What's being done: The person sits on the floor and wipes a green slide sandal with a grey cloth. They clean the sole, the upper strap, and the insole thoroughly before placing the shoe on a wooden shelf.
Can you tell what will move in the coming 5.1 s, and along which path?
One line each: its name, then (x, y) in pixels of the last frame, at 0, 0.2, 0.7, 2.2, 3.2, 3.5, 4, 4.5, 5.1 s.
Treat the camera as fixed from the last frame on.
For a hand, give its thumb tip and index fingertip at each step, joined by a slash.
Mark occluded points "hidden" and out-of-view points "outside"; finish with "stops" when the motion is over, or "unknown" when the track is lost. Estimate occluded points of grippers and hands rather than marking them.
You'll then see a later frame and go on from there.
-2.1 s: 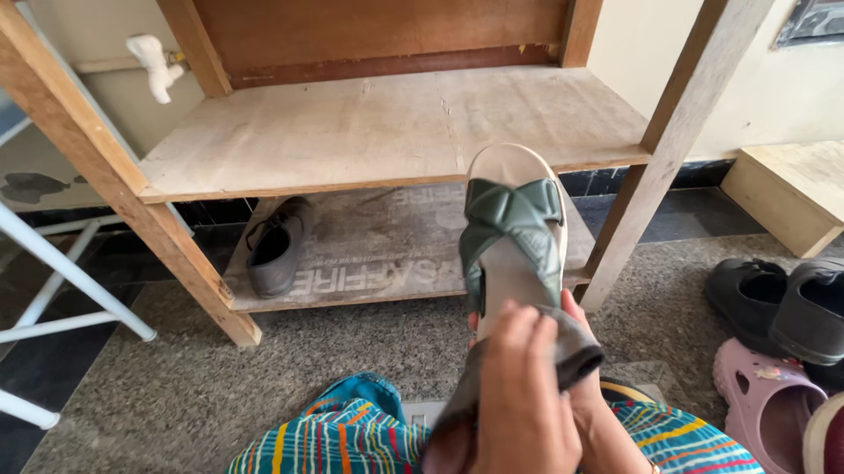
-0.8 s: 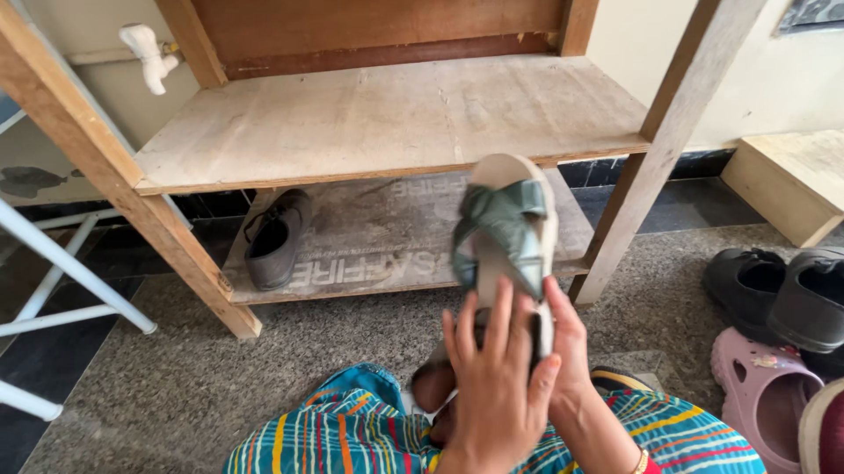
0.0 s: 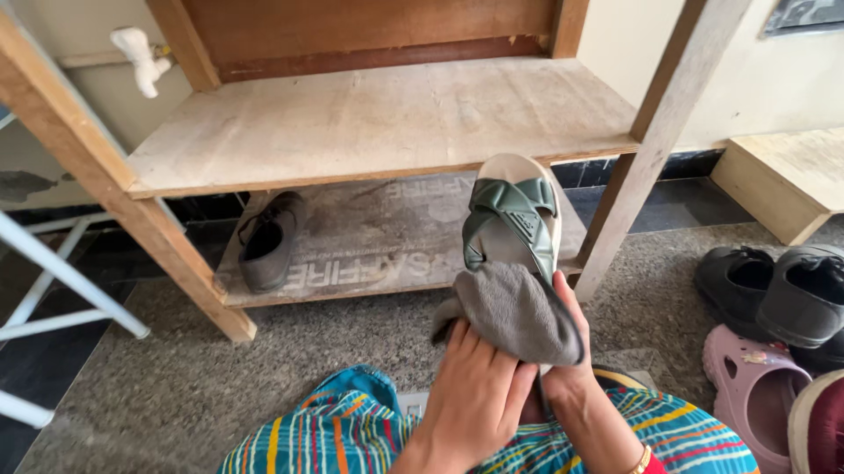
green slide sandal with beige sole: (514, 253) (493, 247) (515, 256) (531, 223) (491, 224) (497, 252) (491, 312) (468, 267) (517, 263)
grey and maroon cloth: (512, 316) (476, 334) (474, 332) (528, 338) (481, 305) (476, 309) (443, 235) (405, 308) (478, 383)
left hand: (545, 367)/(541, 336) (546, 312)/(526, 301) (543, 400)/(540, 312) (523, 332)/(539, 292) (503, 243)/(449, 191) (456, 248)/(443, 249) (456, 221)/(457, 203) (409, 268)/(415, 270) (507, 332)/(497, 315)
right hand: (561, 278)/(517, 279) (531, 291)/(501, 294) (563, 273)/(519, 275) (528, 321)/(526, 276) (439, 341)/(445, 272) (514, 311)/(499, 267) (497, 334)/(484, 276) (525, 298)/(502, 279) (563, 274)/(520, 272)

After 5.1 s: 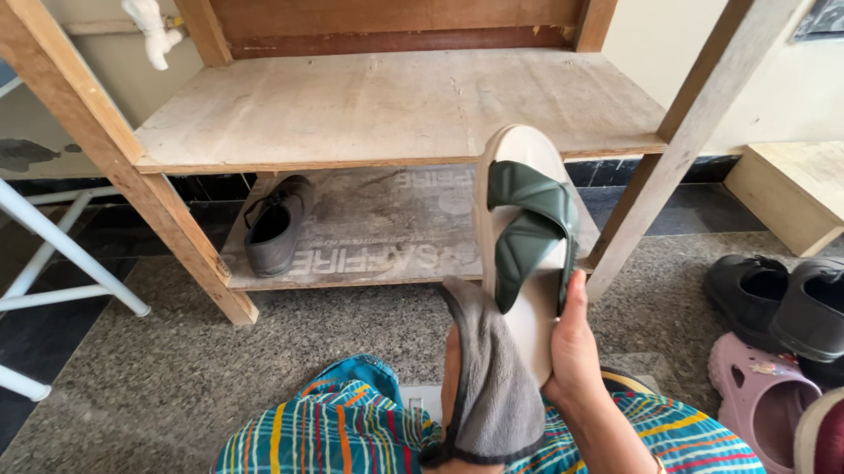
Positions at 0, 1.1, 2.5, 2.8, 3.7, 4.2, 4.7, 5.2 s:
green slide sandal with beige sole: (530, 261) (540, 260) (546, 255) (509, 244) (568, 253) (538, 250) (540, 239) (485, 254)
grey and maroon cloth: (488, 382) (438, 392) (480, 374) (515, 347) (494, 387) (493, 295) (503, 296) (434, 233)
left hand: (521, 331)/(510, 313) (503, 363)/(494, 322) (514, 344)/(494, 298) (530, 282)/(519, 245) (488, 343)/(492, 326) (480, 247)/(477, 227) (486, 269)/(480, 229) (454, 158)/(457, 124)
right hand: (578, 274)/(532, 269) (586, 268)/(502, 259) (584, 261)/(526, 252) (542, 284)/(490, 286) (604, 266)/(544, 253) (534, 306)/(548, 269) (533, 290)/(539, 263) (486, 334)/(508, 281)

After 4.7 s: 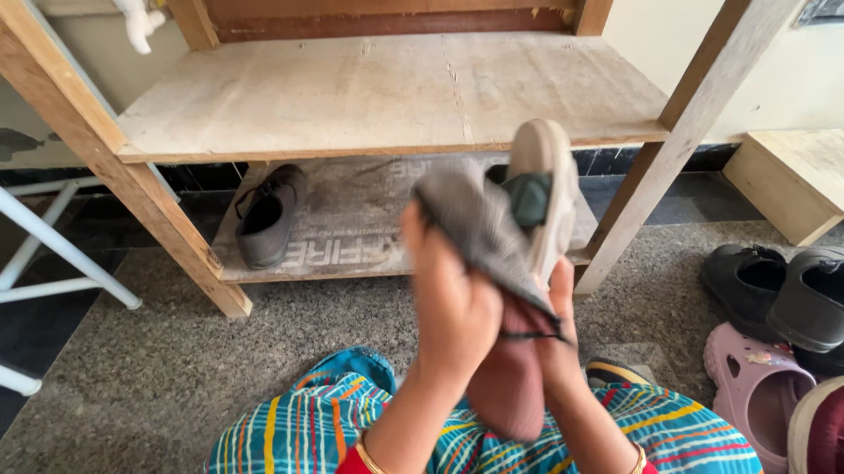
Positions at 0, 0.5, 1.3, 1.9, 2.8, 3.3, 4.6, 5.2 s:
green slide sandal with beige sole: (537, 230) (481, 246) (493, 272) (518, 248) (495, 278) (487, 305) (505, 249) (528, 255)
grey and maroon cloth: (498, 290) (428, 226) (413, 297) (513, 350) (484, 361) (400, 282) (514, 361) (454, 355)
left hand: (481, 263)/(475, 221) (448, 147)/(451, 112) (415, 249)/(419, 241) (530, 363)/(512, 295) (490, 344)/(480, 307) (481, 301)/(464, 267) (540, 319)/(514, 256) (429, 309)/(431, 275)
right hand: (529, 282)/(536, 255) (482, 327)/(504, 273) (532, 286)/(502, 267) (566, 268)/(494, 269) (517, 303)/(506, 289) (496, 333)/(477, 321) (553, 280)/(515, 281) (556, 283)/(538, 252)

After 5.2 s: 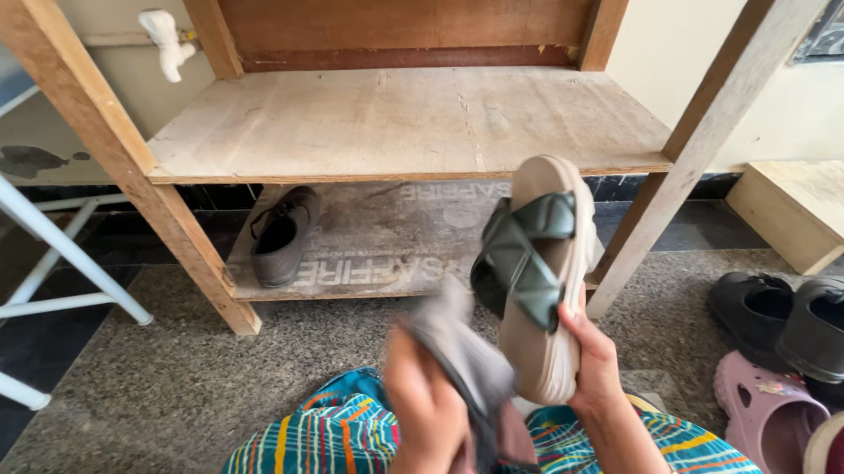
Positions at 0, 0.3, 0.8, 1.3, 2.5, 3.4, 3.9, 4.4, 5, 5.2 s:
green slide sandal with beige sole: (538, 279) (506, 313) (539, 291) (537, 268) (517, 301) (518, 300) (514, 288) (529, 312) (557, 298) (555, 294)
grey and maroon cloth: (468, 375) (432, 308) (434, 345) (448, 368) (417, 293) (384, 371) (468, 347) (483, 367) (522, 303) (517, 337)
left hand: (445, 329)/(447, 296) (450, 225)/(438, 181) (406, 277)/(411, 263) (533, 344)/(551, 296) (415, 194)/(401, 201) (516, 318)/(521, 302) (549, 368)/(558, 347) (475, 246)/(472, 240) (502, 267)/(492, 222) (555, 272)/(540, 207)
right hand: (566, 306)/(548, 276) (532, 375)/(520, 299) (596, 306)/(539, 305) (579, 306)/(537, 305) (573, 321)/(515, 321) (562, 322)/(529, 302) (563, 302)/(524, 311) (582, 310)/(524, 303) (593, 296)/(545, 284) (574, 302)/(526, 295)

